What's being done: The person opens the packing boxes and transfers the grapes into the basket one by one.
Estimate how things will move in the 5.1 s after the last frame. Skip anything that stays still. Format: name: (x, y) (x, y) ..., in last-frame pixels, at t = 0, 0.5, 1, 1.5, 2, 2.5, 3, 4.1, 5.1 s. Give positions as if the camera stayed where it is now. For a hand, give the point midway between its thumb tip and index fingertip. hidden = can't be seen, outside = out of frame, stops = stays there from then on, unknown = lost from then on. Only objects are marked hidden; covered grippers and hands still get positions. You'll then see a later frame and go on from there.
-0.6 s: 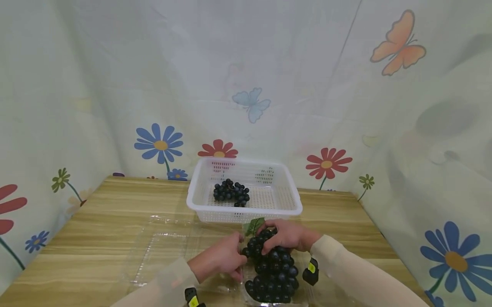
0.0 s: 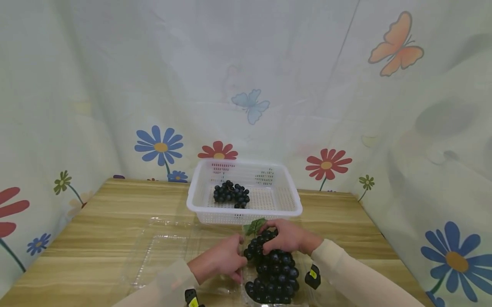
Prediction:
large bunch of dark grapes with a green leaf: (274, 267) (274, 267) (273, 264) (274, 260) (274, 256) (278, 248) (282, 238) (287, 203) (279, 179)
right hand: (255, 239) (256, 238) (257, 235) (257, 227) (260, 225) (265, 217) (269, 208) (278, 177) (277, 158)

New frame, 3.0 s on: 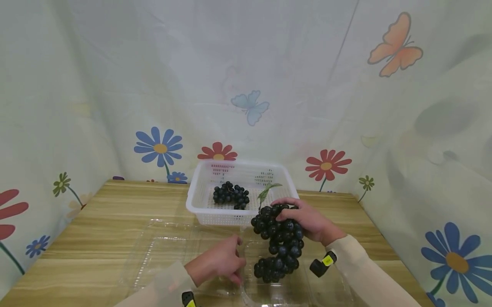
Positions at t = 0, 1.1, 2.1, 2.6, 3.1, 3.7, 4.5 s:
large bunch of dark grapes with a green leaf: (282, 240) (287, 204) (278, 180) (274, 182) (270, 184) (268, 187) (264, 193)
right hand: (268, 209) (278, 178) (277, 159) (272, 162) (268, 163) (266, 168) (259, 175)

